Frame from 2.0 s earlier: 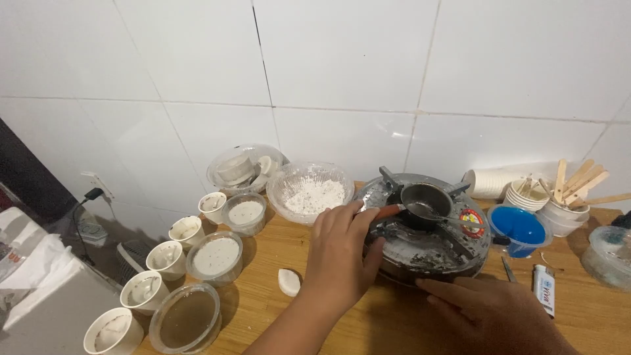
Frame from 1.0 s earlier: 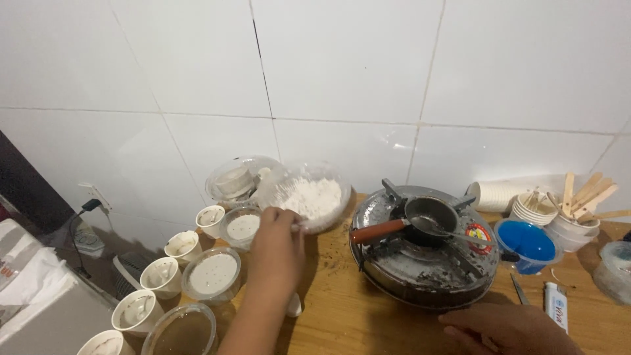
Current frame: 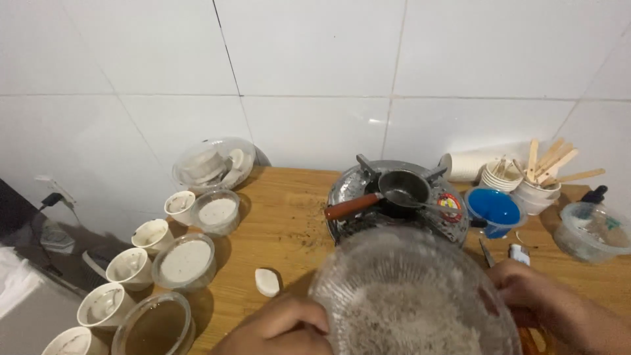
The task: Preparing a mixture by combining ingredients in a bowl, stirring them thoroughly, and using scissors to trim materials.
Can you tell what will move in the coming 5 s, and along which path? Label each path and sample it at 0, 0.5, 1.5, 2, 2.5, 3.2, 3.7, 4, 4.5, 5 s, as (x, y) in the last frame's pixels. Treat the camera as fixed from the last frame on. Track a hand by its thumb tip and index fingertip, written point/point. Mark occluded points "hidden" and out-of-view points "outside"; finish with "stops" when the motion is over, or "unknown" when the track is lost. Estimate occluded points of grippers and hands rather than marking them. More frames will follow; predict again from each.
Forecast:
clear bowl of white flakes: (414, 301) (421, 333) (421, 333) (421, 333) (421, 333) (421, 333) (421, 333) (421, 333) (424, 334) (439, 325)
small metal pot with wooden handle: (399, 190) (399, 190) (390, 196) (379, 188) (381, 168) (384, 202) (390, 202) (399, 212) (403, 215) (410, 223)
metal spoon: (426, 205) (426, 205) (426, 205) (426, 205) (418, 175) (419, 222) (425, 216) (435, 236) (442, 235) (446, 250)
round metal portable stove: (397, 205) (397, 205) (399, 223) (397, 216) (407, 198) stops
left hand: (337, 351)/outside outside/(356, 299) (344, 224)/(350, 196) (338, 216)/(339, 193) (334, 202)/(332, 176) (327, 222)/(334, 199) (338, 222)/(344, 199) (339, 228)/(348, 206) (351, 241)/(355, 220) (355, 238)/(361, 224)
right hand: outside/(479, 311) (485, 295)/(528, 310) (437, 272)/(459, 278) (433, 259)/(453, 270) (436, 257)/(447, 268) (438, 265)/(426, 255) (442, 265)/(432, 256) (453, 257)/(442, 254) (446, 285)/(432, 284) (446, 298)/(433, 299)

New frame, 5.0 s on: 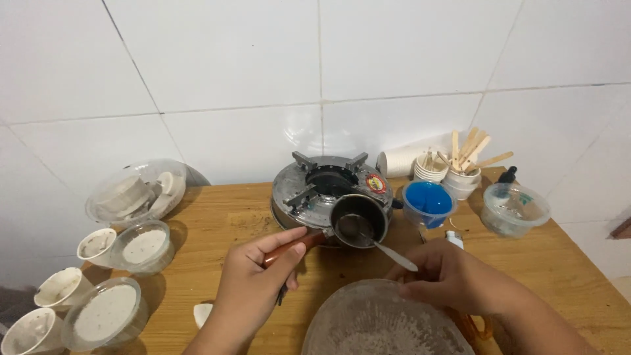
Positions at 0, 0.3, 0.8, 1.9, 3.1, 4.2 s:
small metal pot with wooden handle: (355, 222) (357, 224) (362, 239) (357, 256) (358, 236) (396, 316)
metal spoon: (382, 248) (385, 252) (391, 233) (438, 252) (411, 317) (437, 280)
left hand: (299, 247)/(306, 231) (302, 249)/(308, 233) (316, 272)/(331, 250) (325, 273)/(315, 303) (330, 276)/(315, 300) (340, 342)/(349, 324)
right hand: (396, 291)/(384, 294) (395, 290)/(398, 284) (421, 234)/(404, 234) (528, 224)/(495, 236) (402, 271)/(421, 303) (447, 224)/(466, 255)

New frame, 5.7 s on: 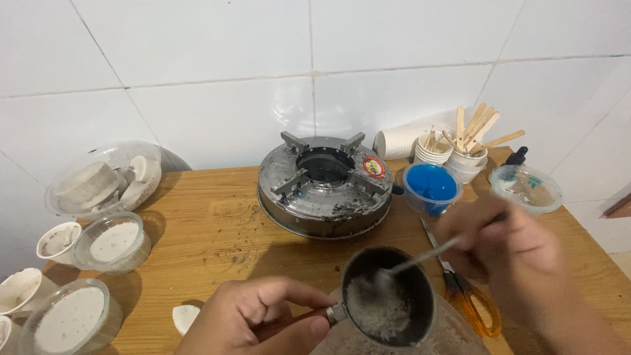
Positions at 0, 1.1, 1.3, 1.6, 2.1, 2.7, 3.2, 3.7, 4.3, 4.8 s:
small metal pot with wooden handle: (385, 298) (377, 280) (363, 272) (284, 259) (278, 275) stops
metal spoon: (414, 262) (401, 251) (425, 243) (417, 318) (413, 331) (418, 284) stops
left hand: (326, 327)/(336, 317) (320, 313)/(327, 307) (311, 308)/(319, 296) (236, 318)/(239, 302) (254, 315)/(237, 276) (252, 349)/(251, 353) unknown
right hand: (489, 232)/(462, 247) (514, 212)/(467, 230) (499, 190)/(465, 203) (422, 248)/(422, 276) (418, 247)/(403, 244) (494, 319)/(469, 303) (526, 268)/(516, 251) (472, 299)/(471, 276) (533, 338)/(501, 307) (580, 328)/(568, 348)

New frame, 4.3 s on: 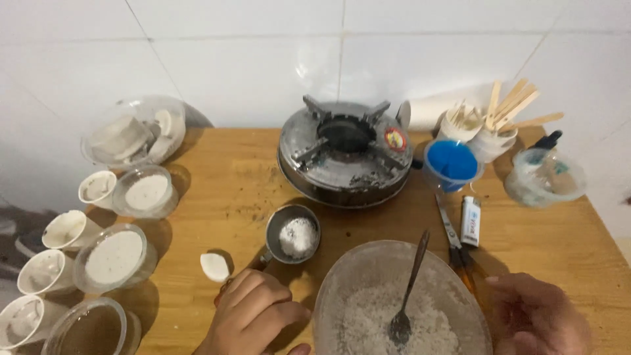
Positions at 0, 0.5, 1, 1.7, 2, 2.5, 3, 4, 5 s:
left hand: (307, 346)/(306, 312) outside/(285, 342) outside unknown
right hand: (521, 315)/(496, 284) (568, 312)/(551, 328) outside unknown

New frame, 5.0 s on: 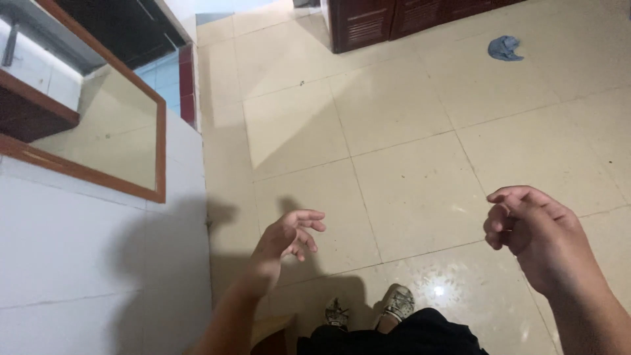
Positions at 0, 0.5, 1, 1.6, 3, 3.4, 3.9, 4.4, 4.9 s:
left hand: (297, 222)/(320, 220) (460, 150)/(464, 147) outside outside outside outside outside outside outside
right hand: (509, 198)/(494, 205) outside (590, 13)/(575, 20) outside outside outside outside outside outside

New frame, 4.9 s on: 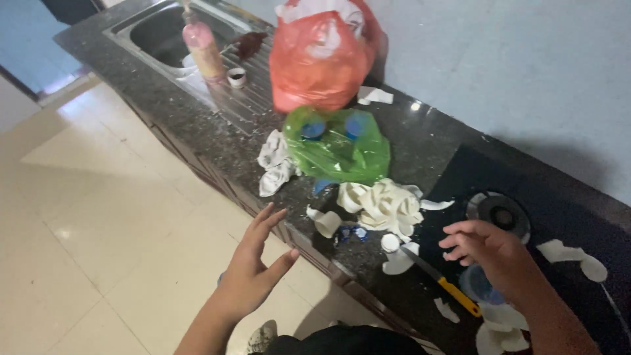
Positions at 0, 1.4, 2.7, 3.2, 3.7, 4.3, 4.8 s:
yellow-handled knife: (441, 280) (429, 258) (375, 236) (366, 225) (342, 204) (336, 212) (392, 211)
left hand: (296, 248)/(290, 209) (323, 259)/(299, 232) (262, 272)/(252, 253) (264, 272)/(254, 251) (246, 276)/(239, 260) (249, 276)/(245, 261) (274, 245)/(266, 229)
right hand: (462, 230)/(442, 234) (431, 275)/(438, 273) (382, 242)/(382, 253) (364, 236)/(369, 238) (336, 214)/(334, 217) (338, 221)/(339, 211) (388, 224)/(387, 221)

